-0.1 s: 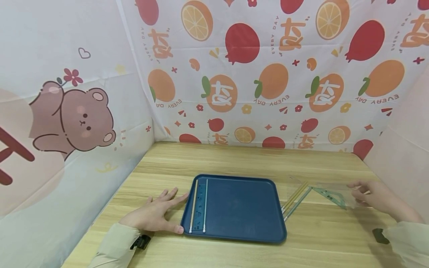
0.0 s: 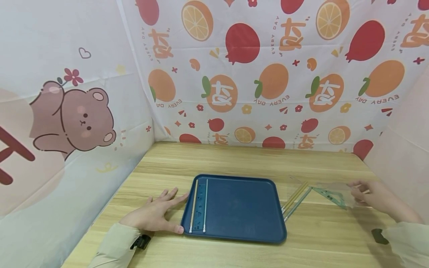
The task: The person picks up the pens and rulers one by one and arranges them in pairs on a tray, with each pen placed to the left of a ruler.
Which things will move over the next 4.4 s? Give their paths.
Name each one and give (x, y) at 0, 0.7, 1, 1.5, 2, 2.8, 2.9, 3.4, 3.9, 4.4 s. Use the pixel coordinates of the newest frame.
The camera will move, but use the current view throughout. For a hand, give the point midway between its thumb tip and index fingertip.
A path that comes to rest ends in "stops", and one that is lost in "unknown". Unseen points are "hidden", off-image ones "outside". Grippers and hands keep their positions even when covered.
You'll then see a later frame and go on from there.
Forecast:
clear plastic protractor: (343, 194) (338, 191) (336, 190) (330, 189) (327, 188) (325, 187) (324, 186) (321, 185) (317, 184) (310, 183)
right hand: (342, 190) (338, 186) (335, 186) (330, 186) (325, 186) (324, 185) (323, 185) (319, 185) (314, 184) (307, 183)

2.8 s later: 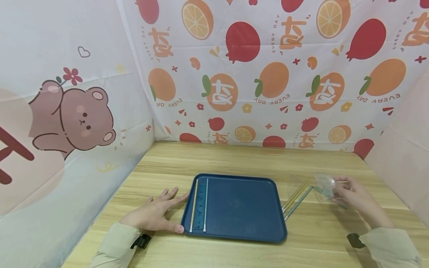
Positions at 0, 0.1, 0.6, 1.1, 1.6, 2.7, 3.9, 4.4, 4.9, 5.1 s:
clear plastic protractor: (325, 186) (324, 185) (321, 184) (317, 183) (310, 182) (299, 179) (272, 176) (266, 177) (263, 178) (262, 178)
right hand: (324, 184) (323, 184) (319, 184) (314, 183) (307, 182) (294, 177) (266, 172) (260, 172) (257, 173) (256, 173)

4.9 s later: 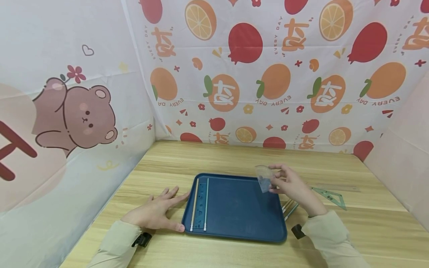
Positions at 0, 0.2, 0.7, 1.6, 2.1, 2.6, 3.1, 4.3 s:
clear plastic protractor: (264, 178) (263, 178) (256, 179) (248, 181) (245, 183) (241, 185) (238, 188) (231, 194)
right hand: (258, 173) (257, 173) (250, 174) (242, 176) (238, 177) (235, 180) (231, 182) (222, 187)

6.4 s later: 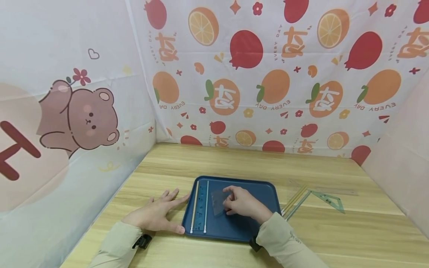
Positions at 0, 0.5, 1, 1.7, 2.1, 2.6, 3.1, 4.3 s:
right hand: (211, 198) (207, 203) (207, 204) (207, 205) (207, 206) (210, 205) (220, 202) (238, 202)

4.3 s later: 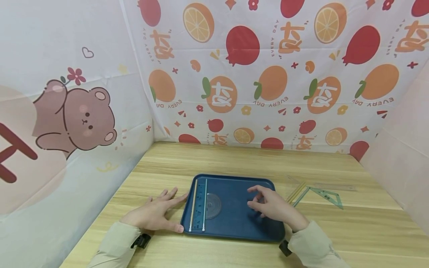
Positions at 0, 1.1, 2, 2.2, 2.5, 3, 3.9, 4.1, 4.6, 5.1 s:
teal pencil: (300, 198) (300, 198) (300, 198) (300, 198) (300, 198) (300, 198) (303, 204) stops
right hand: (236, 199) (245, 197) (256, 195) (259, 193) (267, 190) (281, 187) (292, 187) (290, 192) (293, 191) (293, 199)

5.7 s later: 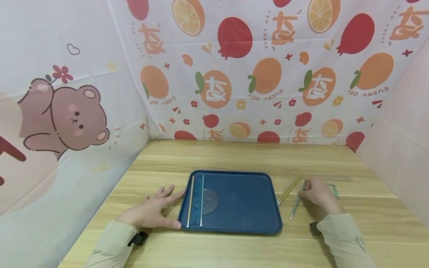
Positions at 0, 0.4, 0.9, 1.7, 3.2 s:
teal pencil: (299, 199) (302, 200) (307, 202) (313, 199) (316, 185)
right hand: (291, 190) (293, 192) (297, 192) (298, 191) (307, 185)

